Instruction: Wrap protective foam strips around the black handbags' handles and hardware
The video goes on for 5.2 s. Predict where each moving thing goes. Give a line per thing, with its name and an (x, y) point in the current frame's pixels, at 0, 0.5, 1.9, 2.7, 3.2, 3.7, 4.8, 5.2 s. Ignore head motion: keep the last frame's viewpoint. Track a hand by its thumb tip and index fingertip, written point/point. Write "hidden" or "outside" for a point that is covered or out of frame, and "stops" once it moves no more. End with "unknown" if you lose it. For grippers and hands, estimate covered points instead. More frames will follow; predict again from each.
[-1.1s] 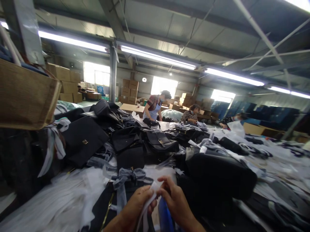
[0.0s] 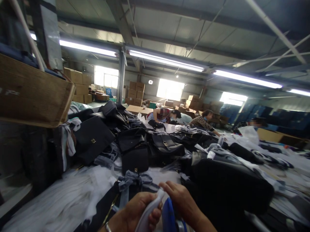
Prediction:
white foam strip: (153, 205) (158, 204) (152, 213) (158, 215) (158, 218) (156, 218) stops
left hand: (158, 197)/(161, 207) (166, 199)/(166, 208) (159, 215)/(161, 217) (162, 217)/(159, 227) (160, 223)/outside (158, 222)/(156, 231) (161, 221)/(156, 228) (161, 222)/(159, 227)
right hand: (167, 191)/(160, 187) (159, 192)/(162, 203) (154, 222)/(153, 224) (157, 208)/(155, 216) outside outside outside outside

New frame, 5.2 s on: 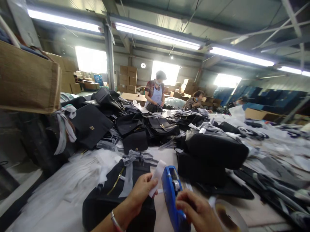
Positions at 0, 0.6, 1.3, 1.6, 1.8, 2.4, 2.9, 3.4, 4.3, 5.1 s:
black handbag with gold zipper: (118, 197) (118, 197) (118, 197) (118, 197) (118, 197) (118, 197) (118, 197) (118, 197) (124, 181) (125, 179)
white foam strip: (157, 177) (156, 177) (156, 177) (151, 174) (149, 173) (153, 175) (155, 175) (155, 179) (153, 182) (153, 182)
black strap in translucent sleeve: (144, 157) (144, 157) (144, 157) (144, 157) (144, 157) (144, 157) (144, 157) (144, 157) (130, 159) (137, 153)
left hand: (162, 179)/(160, 183) (158, 182)/(161, 183) (160, 177)/(160, 185) (154, 171)/(156, 180) (152, 169)/(155, 175) (155, 170)/(156, 177) (157, 171)/(158, 181) (138, 172)/(143, 166) (103, 197)/(105, 180) (123, 160)/(124, 161)
right hand: (179, 205)/(179, 211) (161, 182)/(160, 177) (157, 180)/(159, 174) (153, 175)/(154, 174) (153, 176)/(153, 172) (163, 163)/(160, 170) (155, 166)/(155, 172) (155, 171)/(155, 172) (133, 157)/(126, 155) (144, 148)/(143, 148)

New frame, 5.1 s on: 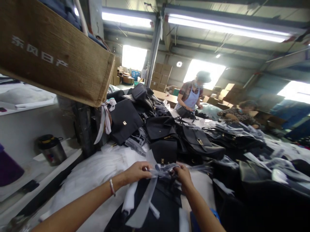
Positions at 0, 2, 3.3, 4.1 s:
black handbag with gold zipper: (150, 206) (166, 198) (162, 196) (148, 212)
black strap in translucent sleeve: (166, 171) (157, 170) (166, 169) (163, 179)
right hand: (173, 165)/(171, 163) (159, 179)/(157, 172) (171, 173)/(168, 170) (175, 194)/(173, 178)

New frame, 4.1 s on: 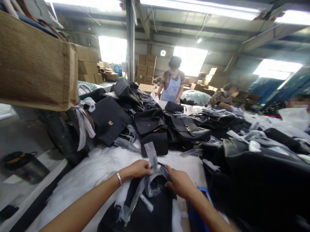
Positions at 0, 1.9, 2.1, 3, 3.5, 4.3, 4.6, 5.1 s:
black handbag with gold zipper: (143, 206) (146, 195) (147, 194) (140, 210) (143, 219) (157, 197) outside outside
black strap in translucent sleeve: (155, 172) (171, 180) (181, 157) (183, 141) (178, 147) (203, 145) (173, 139) (186, 134)
left hand: (152, 175)/(148, 175) (158, 161)/(156, 165) (158, 163)/(156, 165) (156, 178)/(155, 170) (170, 176)/(174, 167) unknown

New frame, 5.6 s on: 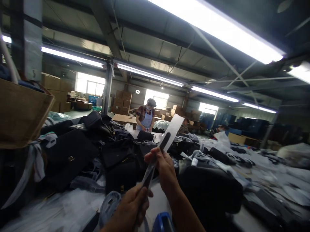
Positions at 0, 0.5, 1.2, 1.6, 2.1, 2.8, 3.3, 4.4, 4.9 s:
black strap in translucent sleeve: (157, 158) (167, 152) (167, 157) (179, 120) (174, 118) (171, 148) (164, 172) (165, 196) hidden
left hand: (148, 184)/(151, 194) (152, 179)/(152, 193) (159, 187)/(157, 194) (148, 179)/(146, 184) (138, 204)/(137, 203) outside (102, 200)/(111, 185) (113, 173)/(112, 175) outside
right hand: (157, 148)/(152, 153) (159, 160)/(150, 167) (160, 159)/(155, 166) (178, 118)/(174, 119) (171, 110)/(170, 116) (172, 133)/(170, 135) (163, 158)/(161, 161) (165, 183)/(162, 188) unknown

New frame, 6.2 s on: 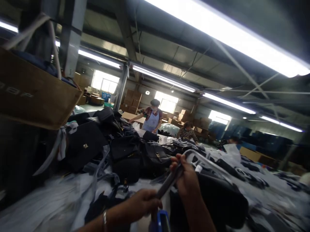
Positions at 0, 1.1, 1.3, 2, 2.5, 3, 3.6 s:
black strap in translucent sleeve: (177, 172) (174, 125) (174, 123) (168, 142) (167, 143) (169, 140) (174, 137)
left hand: (163, 200)/(163, 207) (138, 189)/(135, 191) (137, 189)/(134, 191) (144, 177)/(142, 180) (142, 175)/(141, 178) (147, 177)/(148, 179) (146, 173)/(146, 180)
right hand: (183, 154)/(180, 155) (178, 110)/(174, 110) (178, 109)/(175, 110) (174, 109)/(174, 112) (177, 108)/(175, 109) (180, 109)/(175, 102) (192, 102)/(189, 97)

